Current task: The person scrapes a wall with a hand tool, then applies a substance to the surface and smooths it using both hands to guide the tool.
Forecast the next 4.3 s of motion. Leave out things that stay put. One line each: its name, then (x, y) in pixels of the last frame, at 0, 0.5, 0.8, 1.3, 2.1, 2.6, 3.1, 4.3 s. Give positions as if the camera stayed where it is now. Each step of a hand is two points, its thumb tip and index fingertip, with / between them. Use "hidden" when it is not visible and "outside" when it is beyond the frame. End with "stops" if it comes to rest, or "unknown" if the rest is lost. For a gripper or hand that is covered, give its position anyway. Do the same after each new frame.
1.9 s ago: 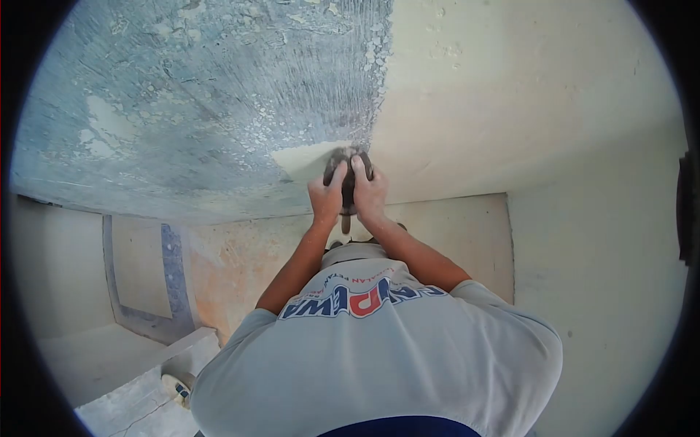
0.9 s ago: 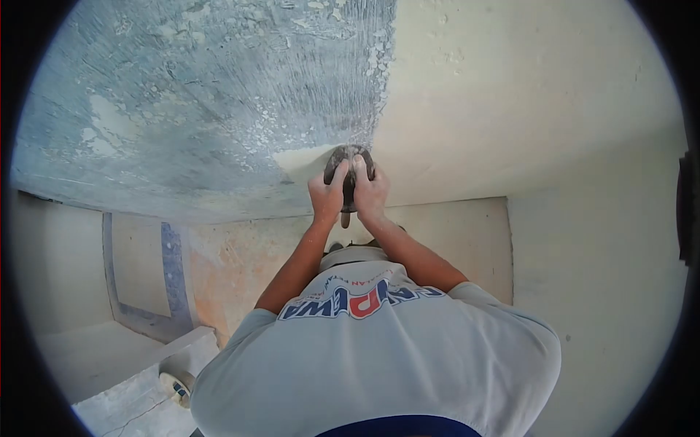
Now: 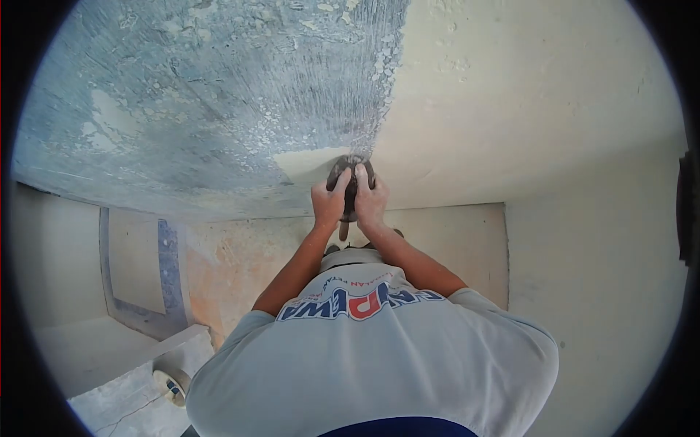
dark oval trowel with wooden handle: (350, 188) (350, 184) (350, 187) (348, 180) (348, 189) (351, 191) (353, 184) (365, 189)
left hand: (346, 170)/(346, 178) (346, 169)/(346, 177) (346, 170)/(346, 179) (343, 169)/(344, 177) (343, 172)/(345, 178) (345, 173)/(345, 177) (348, 170)/(349, 177) (361, 172)/(361, 178)
right hand: (361, 165)/(356, 177) (360, 163)/(354, 172) (360, 165)/(355, 172) (359, 163)/(353, 170) (358, 169)/(353, 177) (359, 168)/(355, 179) (362, 166)/(358, 179) (376, 165)/(370, 177)

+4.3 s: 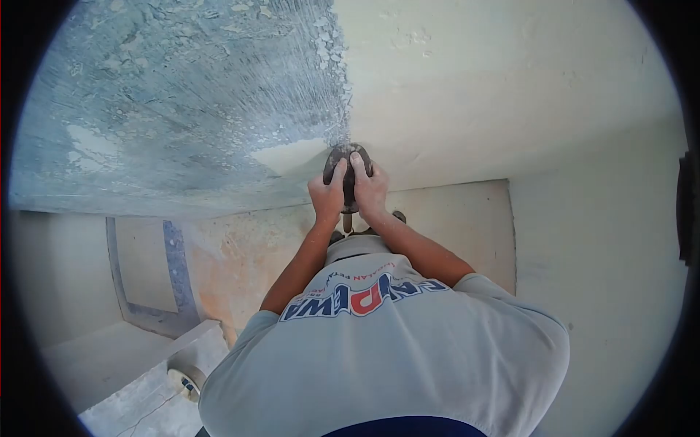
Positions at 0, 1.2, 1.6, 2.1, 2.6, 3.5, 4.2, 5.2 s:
dark oval trowel with wooden handle: (348, 178) (340, 170) (339, 182) (334, 181) (330, 176) (328, 181) (330, 182) (341, 172)
left hand: (341, 161)/(343, 167) (333, 159)/(337, 167) (329, 160)/(331, 169) (327, 162)/(329, 169) (323, 160)/(325, 167) (318, 158)/(322, 168) (322, 163)/(324, 172) (335, 157)/(337, 163)
right hand: (356, 153)/(352, 165) (346, 152)/(343, 159) (345, 153)/(342, 164) (342, 156)/(339, 167) (336, 151)/(333, 160) (336, 152)/(333, 161) (338, 156)/(333, 165) (350, 149)/(345, 158)

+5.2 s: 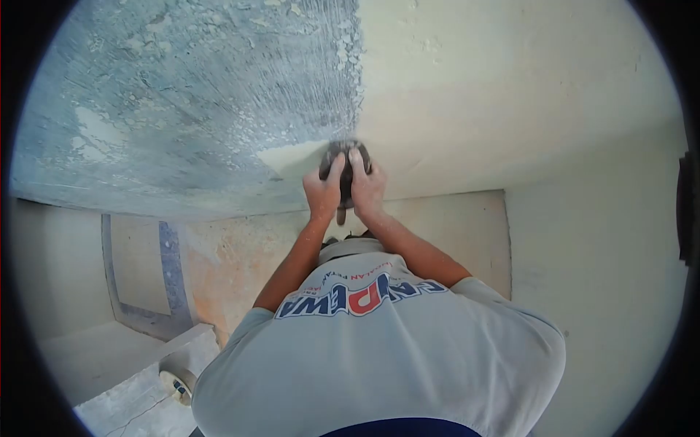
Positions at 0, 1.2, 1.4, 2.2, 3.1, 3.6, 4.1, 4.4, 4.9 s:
dark oval trowel with wooden handle: (346, 175) (348, 182) (344, 180) (334, 180) (435, 197) (424, 203) (349, 199) (330, 190) (333, 184)
left hand: (340, 159)/(341, 166) (342, 162)/(342, 170) (338, 163)/(339, 171) (328, 166)/(328, 180) (345, 137)/(262, 146) (362, 188)/(337, 188) (342, 188)/(349, 191) (329, 178)/(331, 184) (328, 173)/(332, 179)
right hand: (355, 152)/(349, 161) (357, 155)/(352, 161) (352, 154)/(348, 163) (341, 160)/(339, 169) (447, 177)/(438, 187) (431, 179)/(424, 184) (352, 183)/(361, 193) (337, 172)/(335, 182) (338, 166)/(338, 175)

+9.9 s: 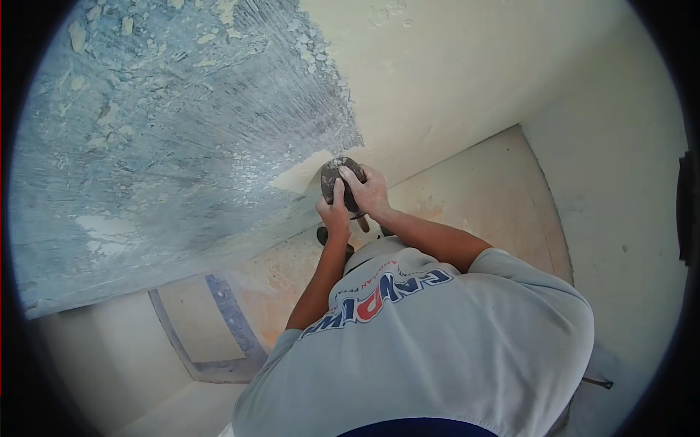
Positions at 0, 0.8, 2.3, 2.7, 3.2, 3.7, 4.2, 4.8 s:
dark oval trowel with wooden handle: (346, 187) (340, 180) (350, 187) (351, 172) (354, 169) (350, 176) (346, 180) (340, 174)
left hand: (336, 181)/(341, 181) (332, 176)/(335, 176) (341, 173)/(344, 174) (344, 171)/(345, 170) (347, 164)/(349, 164) (343, 168)/(343, 167) (335, 170)/(337, 170) (334, 170)/(336, 171)
right hand: (344, 169)/(346, 174) (338, 161)/(341, 168) (349, 162)/(351, 170) (351, 154)/(354, 162) (355, 151)/(357, 160) (349, 155)/(353, 161) (343, 157)/(346, 163) (340, 159)/(343, 164)

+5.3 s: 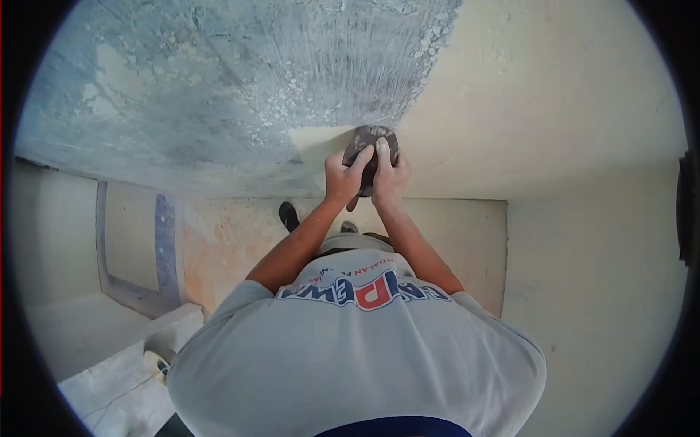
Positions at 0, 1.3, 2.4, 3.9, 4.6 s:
dark oval trowel with wooden handle: (369, 161) (349, 173) (348, 163) (343, 168) (342, 171)
left hand: (366, 158)/(364, 159) (345, 159)/(346, 162) (346, 153)/(345, 157) (341, 151)/(339, 158) (339, 155)/(337, 160)
right hand: (380, 146)/(376, 159) (354, 156)/(354, 162) (358, 147)/(356, 157) (352, 148)/(350, 156) (351, 150)/(350, 159)

